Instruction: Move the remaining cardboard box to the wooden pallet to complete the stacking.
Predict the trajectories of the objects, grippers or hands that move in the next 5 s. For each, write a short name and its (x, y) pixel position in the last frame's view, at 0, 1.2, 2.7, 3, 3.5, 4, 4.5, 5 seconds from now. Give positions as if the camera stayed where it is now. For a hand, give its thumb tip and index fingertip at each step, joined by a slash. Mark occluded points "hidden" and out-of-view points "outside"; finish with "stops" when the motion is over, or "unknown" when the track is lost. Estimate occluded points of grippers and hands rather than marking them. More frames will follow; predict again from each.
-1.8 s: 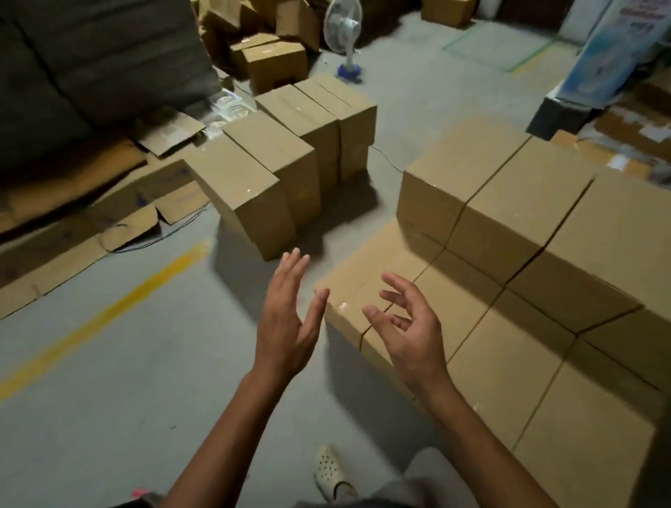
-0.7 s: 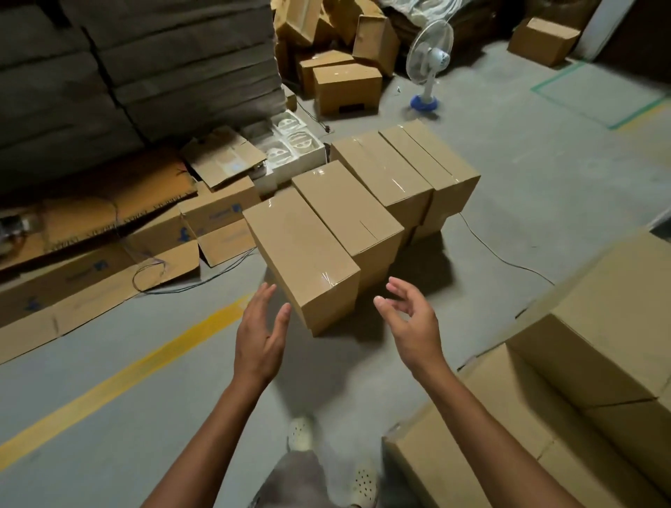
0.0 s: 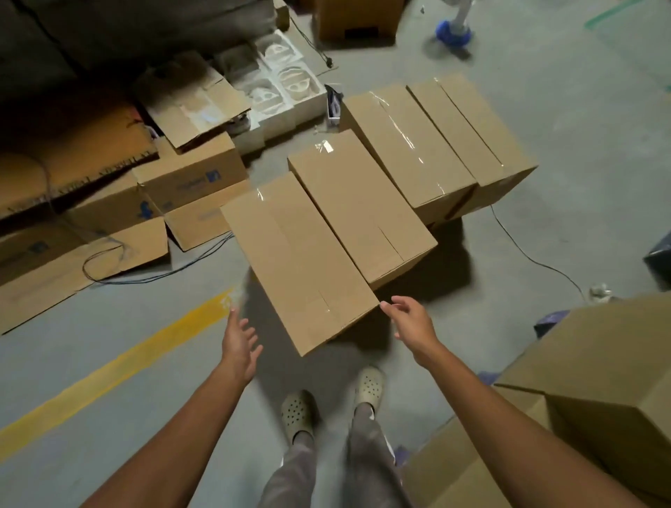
brown cardboard box: (299, 262) (293, 265) outside outside outside outside outside outside
left hand: (236, 307)/(250, 320) (220, 274)/(240, 271) unknown
right hand: (381, 304)/(389, 299) (346, 269)/(359, 240) unknown

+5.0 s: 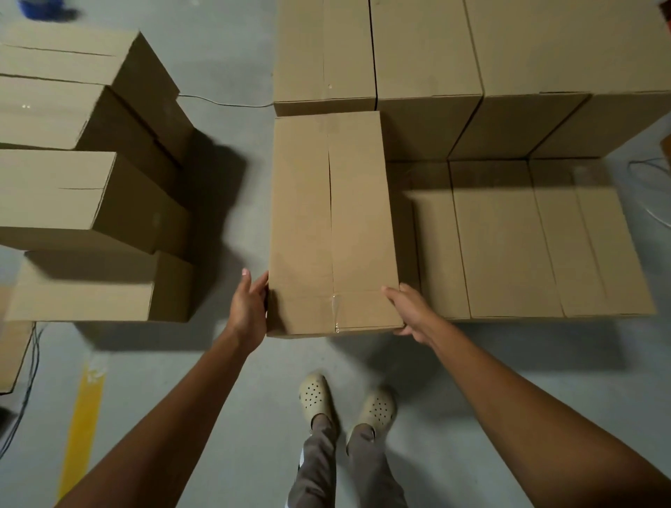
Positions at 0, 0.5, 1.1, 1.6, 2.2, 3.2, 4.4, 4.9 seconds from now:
brown cardboard box: (331, 223) (329, 219) (328, 217) (328, 211) (329, 210) (331, 202) stops
left hand: (251, 270)/(284, 272) (252, 263)/(280, 266) (252, 257)/(280, 257) (255, 252)/(280, 253) (251, 244)/(265, 252) outside outside outside
right hand: (382, 285)/(391, 284) (367, 293)/(374, 286) (368, 290)/(369, 281) (369, 284)/(370, 274) (369, 283)/(384, 274) outside outside outside

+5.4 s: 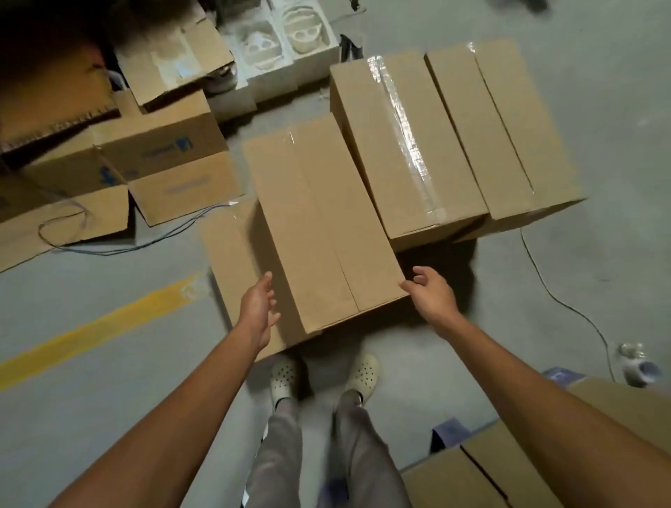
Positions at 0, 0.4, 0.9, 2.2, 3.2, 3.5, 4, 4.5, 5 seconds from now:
brown cardboard box: (323, 222) (317, 218) (302, 245) outside hidden hidden hidden outside outside
left hand: (269, 276)/(272, 283) (294, 288)/(305, 295) (214, 255)/(224, 242) unknown
right hand: (401, 280)/(414, 267) (389, 288)/(397, 286) (354, 252)/(384, 228) unknown

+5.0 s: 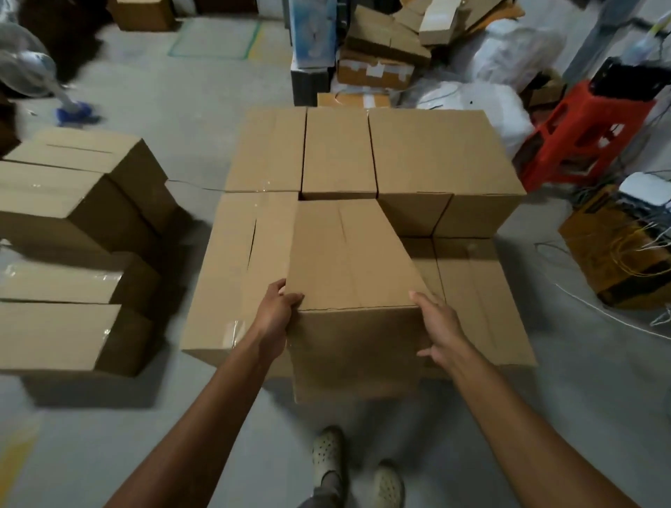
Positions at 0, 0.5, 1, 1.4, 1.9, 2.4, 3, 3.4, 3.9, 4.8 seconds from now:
brown cardboard box: (351, 293) (350, 308) (343, 295) (341, 282) (341, 281) (341, 278) (341, 274) stops
left hand: (299, 295)/(295, 282) (294, 355)/(307, 360) (277, 360)/(289, 374) (272, 343)/(289, 353) (293, 341)/(299, 341) (308, 339)/(306, 350) (307, 342)/(294, 355) (298, 333)/(305, 331) (284, 329)/(294, 327) (290, 318)/(281, 321)
right hand: (411, 293)/(418, 294) (401, 368)/(405, 356) (388, 357)/(397, 351) (389, 344)/(395, 339) (377, 348)/(392, 334) (366, 348)/(385, 334) (368, 347)/(385, 331) (368, 337)/(390, 321) (368, 332)/(392, 319) (373, 334)/(388, 313)

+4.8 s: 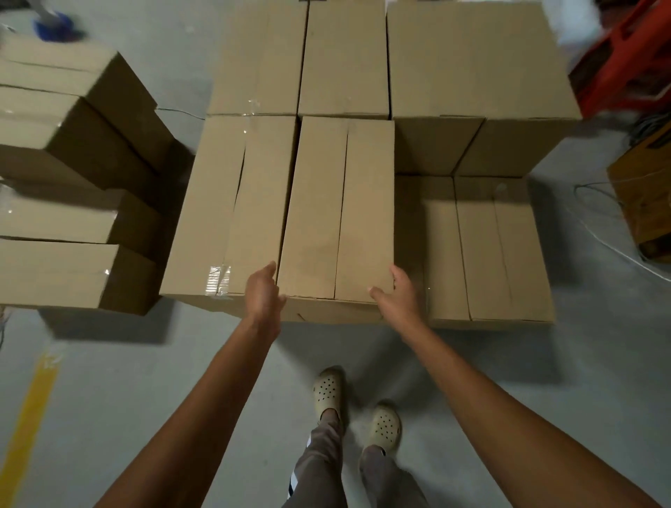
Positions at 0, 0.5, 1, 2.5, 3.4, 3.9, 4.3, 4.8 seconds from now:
brown cardboard box: (341, 212) (354, 192) stops
brown cardboard box: (58, 136) (58, 136) (58, 136) (58, 136) (58, 136) (33, 141) (33, 142) (3, 129)
left hand: (272, 266)/(265, 268) (221, 376)/(171, 330) outside outside outside (10, 137)/(27, 150) (10, 139)/(26, 147) outside
right hand: (370, 287)/(390, 262) (346, 388)/(372, 309) outside/(12, 325) outside (29, 71)/(44, 74) (58, 96)/(69, 96) (61, 98)/(71, 95) outside/(6, 74)

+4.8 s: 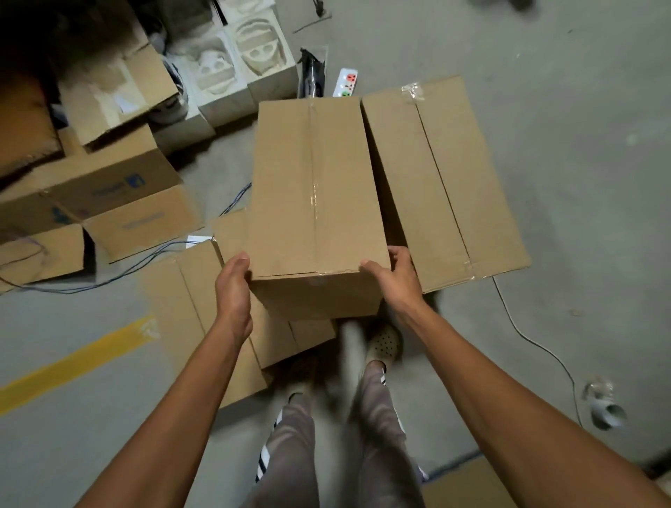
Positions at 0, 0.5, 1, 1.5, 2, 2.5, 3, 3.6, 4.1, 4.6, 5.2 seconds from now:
brown cardboard box: (317, 204) (289, 309) (316, 408) outside outside hidden hidden hidden hidden outside outside
left hand: (247, 257)/(255, 252) (116, 256)/(138, 211) outside/(31, 488) unknown
right hand: (359, 260)/(382, 249) (336, 304)/(393, 270) outside unknown

